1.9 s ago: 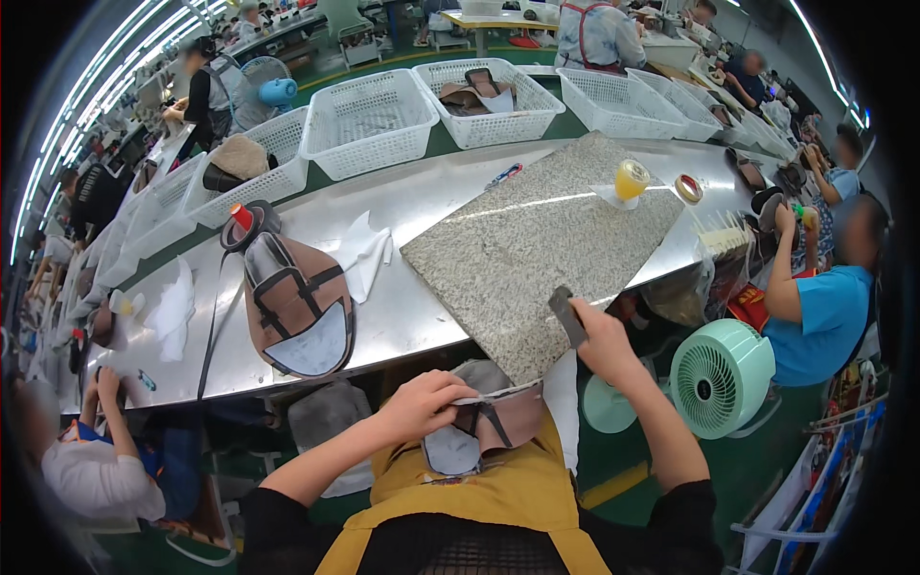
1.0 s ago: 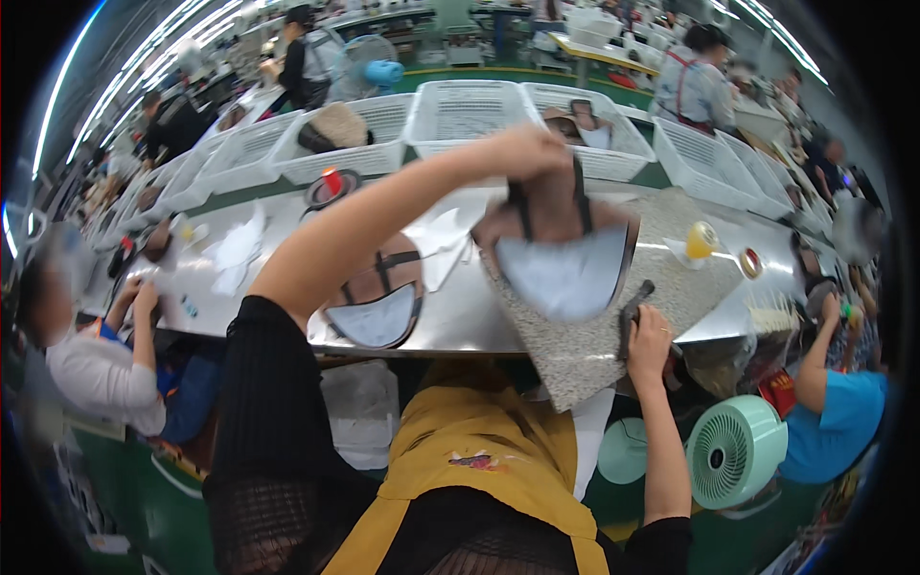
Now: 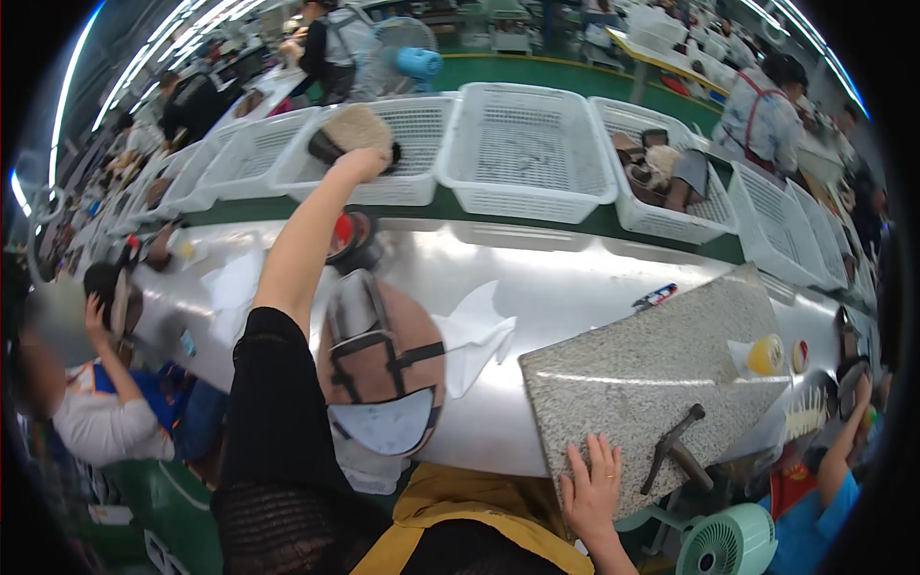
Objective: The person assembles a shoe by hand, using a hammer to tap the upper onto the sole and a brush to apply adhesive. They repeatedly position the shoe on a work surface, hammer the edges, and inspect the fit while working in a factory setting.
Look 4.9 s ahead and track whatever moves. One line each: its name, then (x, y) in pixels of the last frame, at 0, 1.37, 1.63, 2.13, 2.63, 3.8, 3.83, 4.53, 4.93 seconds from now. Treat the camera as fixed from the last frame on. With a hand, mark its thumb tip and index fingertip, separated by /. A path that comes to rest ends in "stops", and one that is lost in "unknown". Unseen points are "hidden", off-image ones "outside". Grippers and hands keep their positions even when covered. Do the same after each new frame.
brown fur-lined shoe upper: (351, 135) (634, 448) (623, 459) (603, 442) (598, 435) (627, 457) (625, 456) (603, 366) (592, 383)
left hand: (377, 171)/(383, 163) (578, 371)/(600, 374) (585, 418)/(606, 421) (572, 466)/(585, 448) (584, 450)/(581, 430) (566, 511)/(617, 479) (567, 506)/(616, 473) (542, 305)/(583, 298) (522, 332)/(565, 325)
right hand: (564, 479)/(571, 451) (668, 443)/(675, 405) (641, 466)/(653, 434) (635, 444)/(633, 433) (628, 456)/(629, 448) (705, 392)/(703, 374) (705, 402)/(702, 384) (673, 437)/(673, 416) (655, 349)/(657, 331)

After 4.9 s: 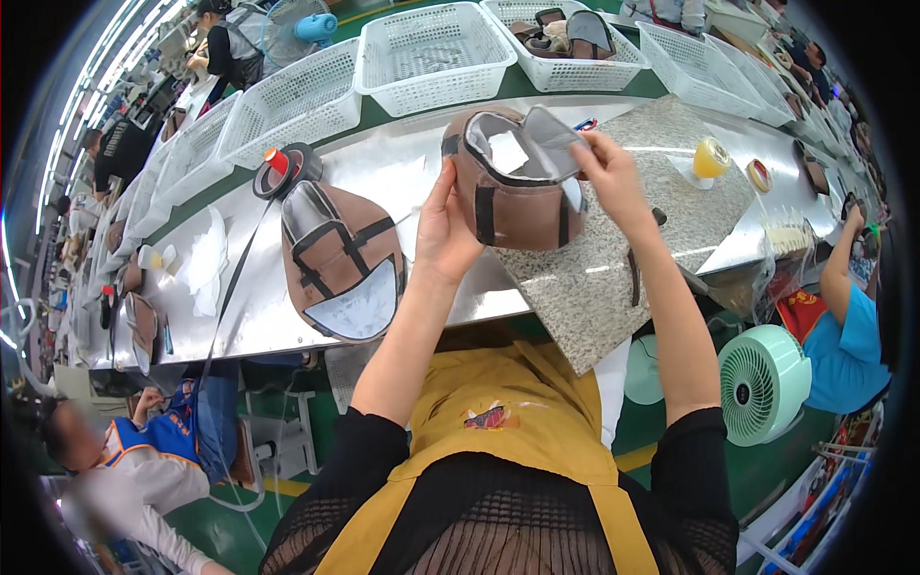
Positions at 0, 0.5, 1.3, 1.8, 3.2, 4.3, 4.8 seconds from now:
brown fur-lined shoe upper: (515, 183) (535, 218) (529, 252) (533, 269) (537, 210) (534, 202) (541, 237)
yellow glue bottle: (710, 160) (710, 160) (710, 160) (710, 160) (714, 155) (739, 243) (702, 246)
left hand: (437, 165)/(473, 148) (427, 223)/(438, 215) (529, 322)/(531, 302) (508, 308)/(515, 293) (620, 143)/(627, 140) (556, 163)/(563, 133) (558, 205)/(551, 171)
right hand: (570, 149)/(570, 139) (597, 165)/(588, 141) (591, 286)/(595, 260) (610, 262)/(605, 236) (700, 169)/(715, 140) (758, 238)/(740, 219) (727, 238)/(711, 216)

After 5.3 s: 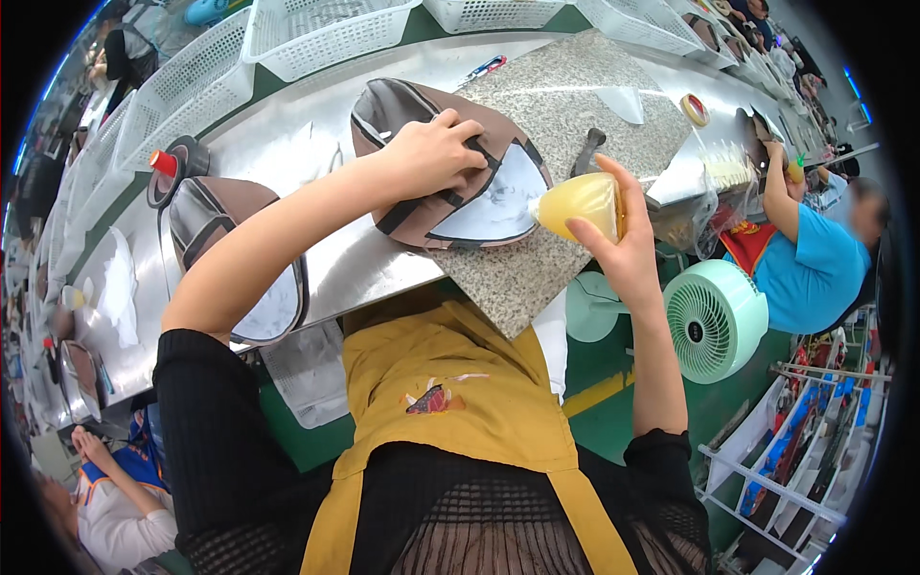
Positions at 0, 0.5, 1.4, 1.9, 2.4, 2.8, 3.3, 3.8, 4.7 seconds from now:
brown fur-lined shoe upper: (450, 172) (480, 219) stops
yellow glue bottle: (579, 207) (603, 203) (561, 153) (550, 155) (540, 239) (553, 216) (559, 142) (563, 232) (539, 221)
left hand: (460, 177)/(478, 163) (503, 173)/(503, 161) (493, 206)/(501, 169) stops
right hand: (575, 220)/(603, 159) (592, 216)/(619, 159) (544, 160)/(571, 112) (536, 169)/(545, 116) (537, 252)/(544, 187) (545, 230)/(556, 168) (543, 155)/(555, 102) (555, 242)/(568, 179) (535, 238)/(551, 173)

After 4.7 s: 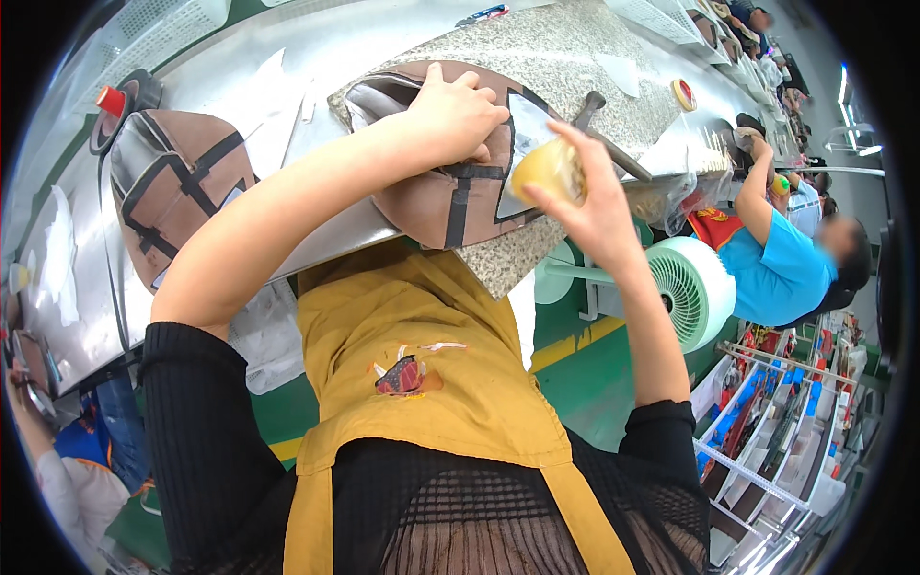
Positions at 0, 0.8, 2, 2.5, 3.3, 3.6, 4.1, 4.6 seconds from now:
brown fur-lined shoe upper: (457, 165) (458, 163) (465, 140) (458, 146) (441, 110) (482, 161) (466, 191) (471, 192)
yellow glue bottle: (548, 172) (523, 79) (665, 85) (641, 67) stops
left hand: (472, 156)/(486, 117) (469, 157)/(476, 123) (378, 192)/(392, 148) (369, 203)/(380, 161) (363, 88)/(387, 87) (331, 144)/(396, 121) (358, 187)/(411, 175) (348, 215)/(387, 201)
right hand: (532, 190)/(555, 125) (506, 90)/(529, 37) (661, 70)/(674, 66) (625, 54)/(660, 37) (554, 165)/(560, 135) (582, 125)/(564, 104) (531, 181)/(538, 174) (578, 138)/(584, 137)

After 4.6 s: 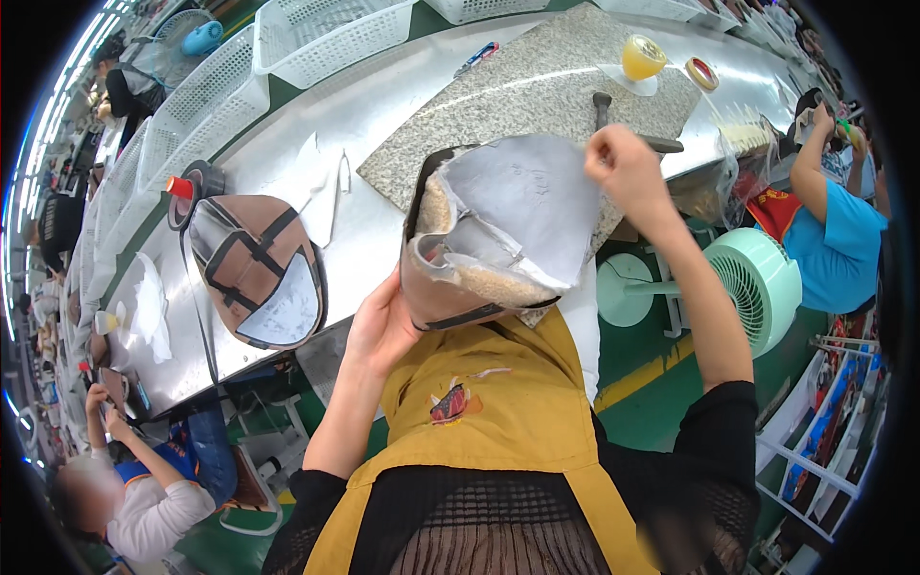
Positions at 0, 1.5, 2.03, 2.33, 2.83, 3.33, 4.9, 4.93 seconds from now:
brown fur-lined shoe upper: (496, 230) (599, 363) (601, 361) (572, 362) (559, 343) (553, 335) (554, 320) (555, 320)
left hand: (393, 265)/(425, 249) (561, 354)/(549, 336) (582, 368)/(572, 353) (554, 369)/(534, 354) (505, 349)/(496, 330) (524, 316)/(525, 295) (556, 280)/(555, 275) (555, 280)/(554, 275)
right hand: (590, 156)/(595, 153) (648, 309)/(643, 316) (607, 350)/(601, 335) (613, 360)/(604, 341) (589, 335)/(588, 318) (577, 320)/(579, 305) (586, 279)/(589, 275) (585, 279)/(587, 274)

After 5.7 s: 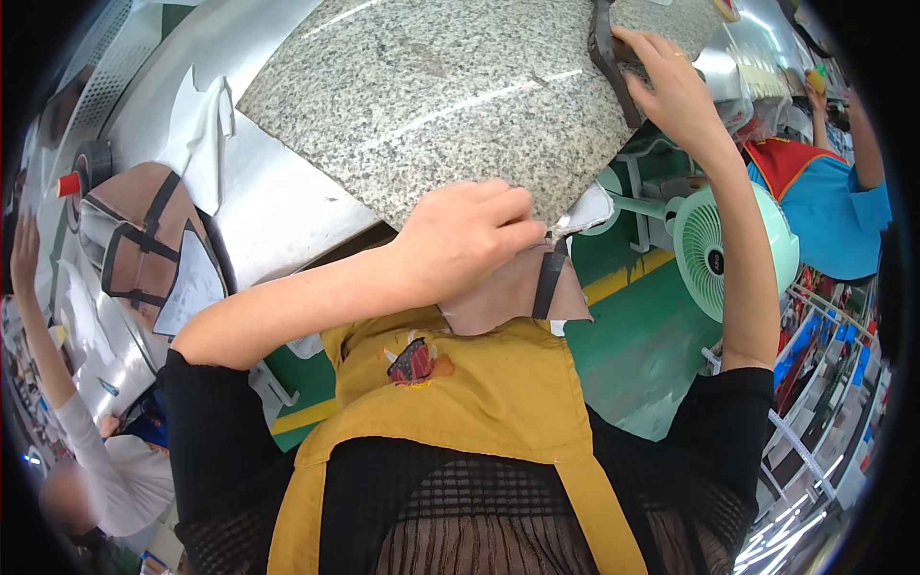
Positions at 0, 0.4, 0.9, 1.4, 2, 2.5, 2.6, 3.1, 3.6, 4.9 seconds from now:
brown fur-lined shoe upper: (517, 280) (514, 285) (513, 289) (512, 286) (515, 288) (507, 289) (510, 288) (509, 284) (491, 284) (485, 289)
cobbler's hammer: (611, 55) (653, 165) (620, 265) (606, 283) (629, 275) (588, 289) (601, 271) (610, 266) (569, 280) (563, 284)
left hand: (509, 239)/(533, 230) (498, 251)/(532, 232) (496, 253)/(521, 237) (495, 243)/(517, 230) (486, 244)/(505, 236) (472, 245)/(494, 238) (471, 246)/(493, 239) (460, 247)/(484, 238) (445, 247)/(467, 235) (437, 250)/(457, 239)
right hand: (633, 67)/(622, 31) (638, 190)/(623, 177) (604, 283)/(592, 247) (597, 295)/(580, 250) (593, 295)/(573, 244) (582, 284)/(571, 258) (583, 288)/(569, 257) (575, 284)/(561, 239) (552, 296)/(538, 247) (555, 307)/(530, 257)

